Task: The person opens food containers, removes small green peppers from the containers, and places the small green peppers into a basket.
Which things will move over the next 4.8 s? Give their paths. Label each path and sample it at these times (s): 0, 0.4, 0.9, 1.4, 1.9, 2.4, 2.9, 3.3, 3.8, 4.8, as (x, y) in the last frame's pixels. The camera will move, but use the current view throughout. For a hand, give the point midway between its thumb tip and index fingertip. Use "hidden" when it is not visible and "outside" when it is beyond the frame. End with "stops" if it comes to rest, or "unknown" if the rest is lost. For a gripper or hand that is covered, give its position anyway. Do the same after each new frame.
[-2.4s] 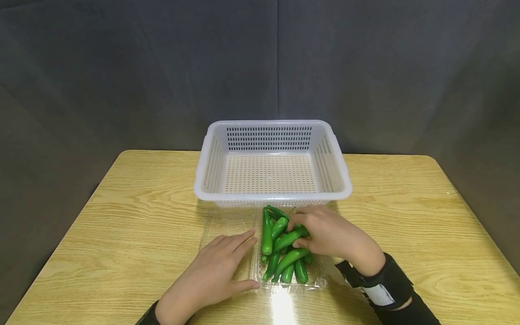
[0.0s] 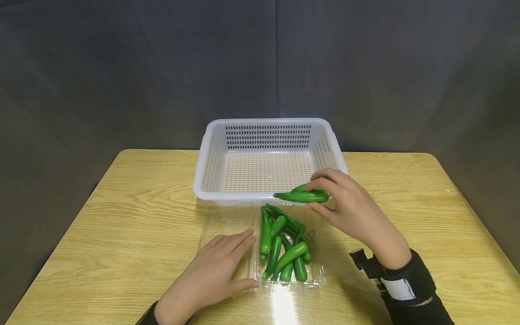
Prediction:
pair of small green peppers: (305, 195) (311, 187) (314, 181) (313, 182) (312, 184) (312, 185) (310, 186) (294, 181) stops
right hand: (305, 197) (311, 189) (315, 183) (312, 183) (311, 184) (310, 184) (308, 183) (308, 183) (307, 183) (293, 215)

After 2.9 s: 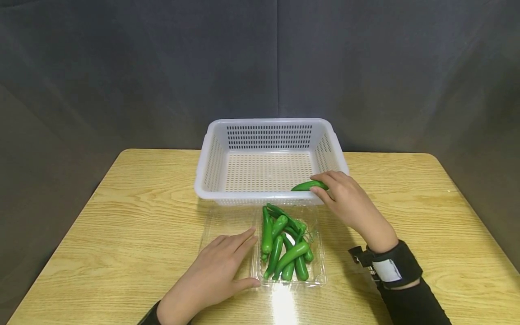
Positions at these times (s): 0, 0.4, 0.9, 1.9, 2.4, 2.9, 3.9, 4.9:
pair of small green peppers: (311, 186) (295, 180) stops
right hand: (309, 183) (309, 183) (309, 183) (295, 215) (290, 233) (289, 241) (292, 247) (296, 245)

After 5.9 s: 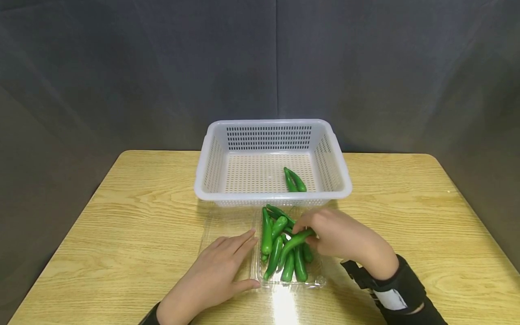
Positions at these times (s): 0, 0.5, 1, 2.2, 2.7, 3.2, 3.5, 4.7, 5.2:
curved small green pepper: (295, 241) (294, 235) (294, 232) (292, 195) (297, 188) (301, 182) (302, 182) (305, 185) (307, 185)
right hand: (304, 233) (300, 225) (300, 222) (300, 194) (306, 187) (309, 184) stops

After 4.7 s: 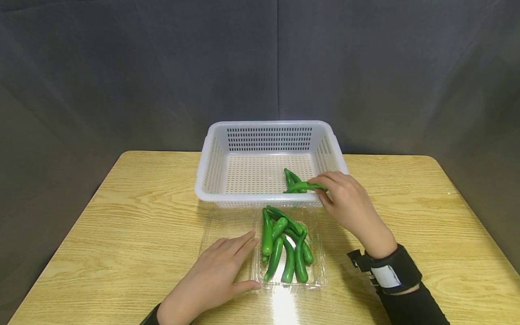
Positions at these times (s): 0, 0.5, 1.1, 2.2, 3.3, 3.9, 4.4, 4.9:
curved small green pepper: (306, 186) (308, 186) (321, 190) stops
right hand: (312, 186) (311, 185) (313, 184) (306, 189) (298, 230) (295, 238) (291, 242) (291, 245)

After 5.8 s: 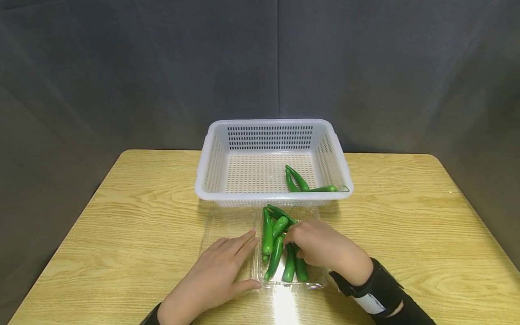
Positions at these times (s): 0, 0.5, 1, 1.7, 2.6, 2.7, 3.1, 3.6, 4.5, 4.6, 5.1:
tapered small green pepper: (301, 267) (301, 268) (300, 267) (300, 266) (299, 253) (299, 251) (291, 240) (282, 221) (286, 207) (287, 206) (288, 201)
right hand: (293, 246) (297, 245) (298, 246) (299, 249) (300, 244) (300, 242) (297, 235) (289, 215) (291, 203) (292, 201) (297, 195)

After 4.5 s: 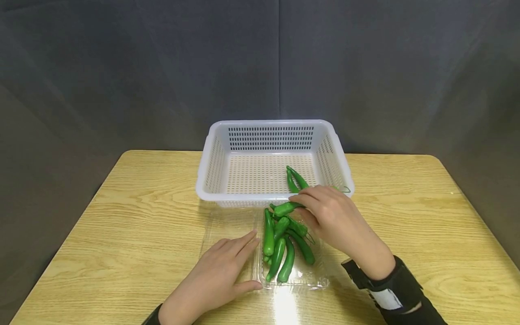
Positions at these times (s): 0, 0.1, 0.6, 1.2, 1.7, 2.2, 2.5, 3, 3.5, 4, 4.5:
tapered small green pepper: (287, 208) (288, 207) (289, 202) (294, 196) (298, 192) (303, 187) (305, 187) (306, 187) (308, 188) hidden hidden
right hand: (292, 204) (293, 202) (298, 196) (301, 192) (305, 189) (309, 186) stops

